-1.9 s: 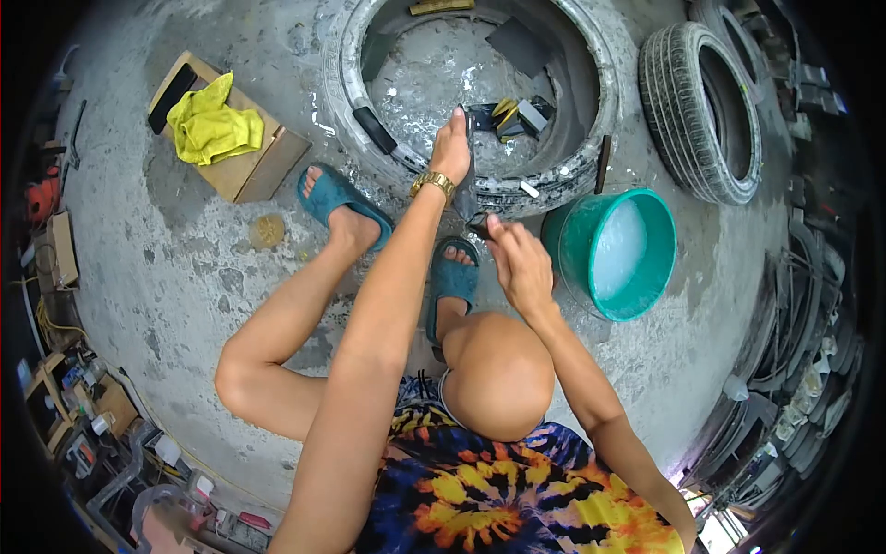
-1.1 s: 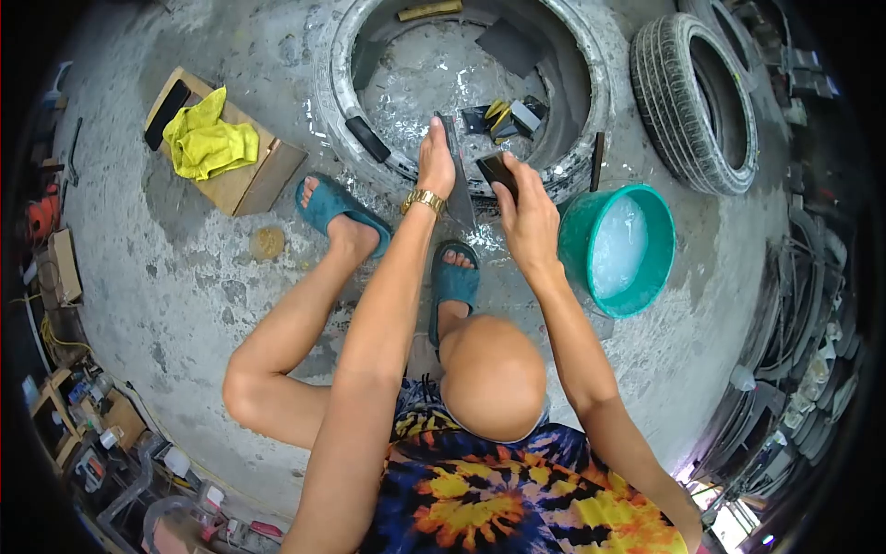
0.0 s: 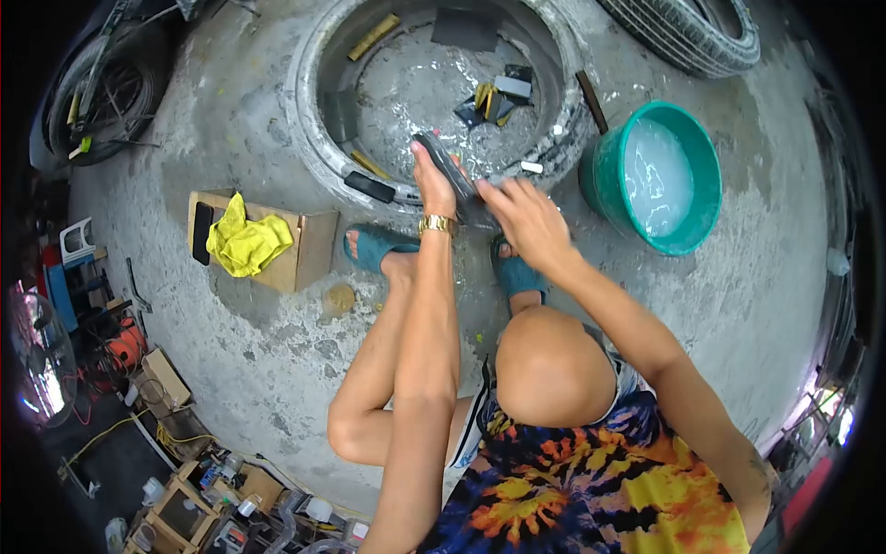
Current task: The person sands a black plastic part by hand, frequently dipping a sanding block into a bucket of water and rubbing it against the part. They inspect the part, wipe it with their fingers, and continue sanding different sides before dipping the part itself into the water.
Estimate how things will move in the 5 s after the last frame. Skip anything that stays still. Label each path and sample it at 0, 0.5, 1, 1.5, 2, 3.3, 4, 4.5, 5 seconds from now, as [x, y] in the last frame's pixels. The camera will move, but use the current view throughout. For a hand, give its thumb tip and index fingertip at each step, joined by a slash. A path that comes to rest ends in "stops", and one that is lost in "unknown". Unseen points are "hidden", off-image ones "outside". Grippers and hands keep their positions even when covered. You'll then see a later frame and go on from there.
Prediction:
black plastic part: [448, 172] [448, 172] [456, 179] [466, 171] stops
dark sanding block: [487, 212] [488, 216] [505, 224] [491, 214] [494, 226] [489, 223] [529, 220] [478, 191] [495, 224]
left hand: [406, 142]/[435, 132] [396, 143]/[438, 128] [405, 139]/[437, 128] [421, 129]/[459, 152] [425, 126]/[453, 145] [422, 128]/[454, 144] [414, 133]/[454, 151] [416, 132]/[450, 149] [418, 130]/[460, 151]
right hand: [495, 212]/[478, 177] [498, 224]/[477, 190] [516, 235]/[499, 208] [506, 218]/[481, 195] [506, 224]/[489, 205] [499, 228]/[482, 206] [534, 233]/[520, 205] [494, 204]/[479, 180] [504, 226]/[487, 200]

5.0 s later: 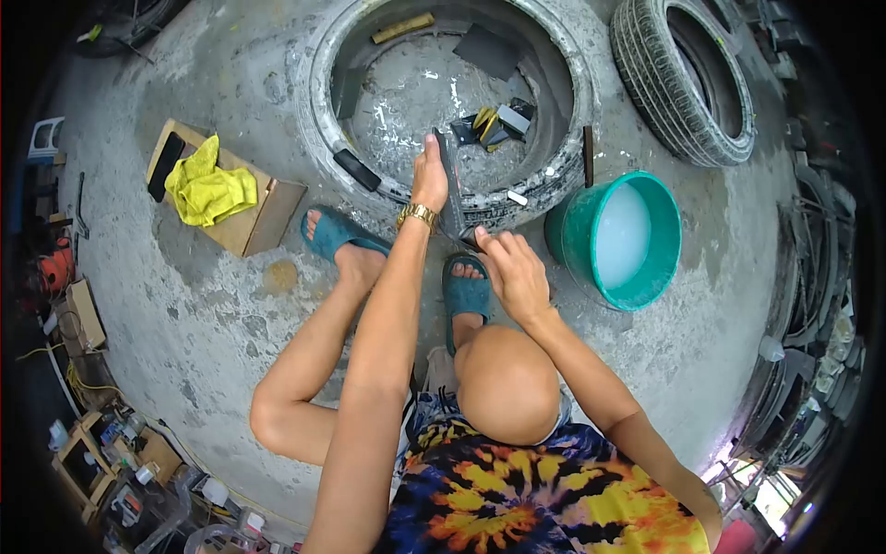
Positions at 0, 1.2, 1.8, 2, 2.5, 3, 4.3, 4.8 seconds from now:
black plastic part: [453, 186] [442, 190] [590, 206] [625, 213] [679, 226] [666, 207] [547, 167] [464, 242]
dark sanding block: [473, 241] [566, 166] [650, 224] [666, 237] [733, 271] [683, 277] [630, 264] [673, 319]
left hand: [424, 130]/[454, 164] [416, 136]/[445, 136] [591, 154]/[602, 164] [635, 163]/[643, 180] [702, 192]/[698, 206] [689, 159]/[684, 178] [545, 99]/[558, 114] [393, 198]/[440, 183]
right hand: [481, 246]/[474, 217] [563, 181]/[577, 151] [603, 222]/[599, 222] [664, 219]/[657, 200] [719, 256]/[721, 222] [667, 263]/[661, 233] [590, 256]/[566, 227] [669, 319]/[684, 296]

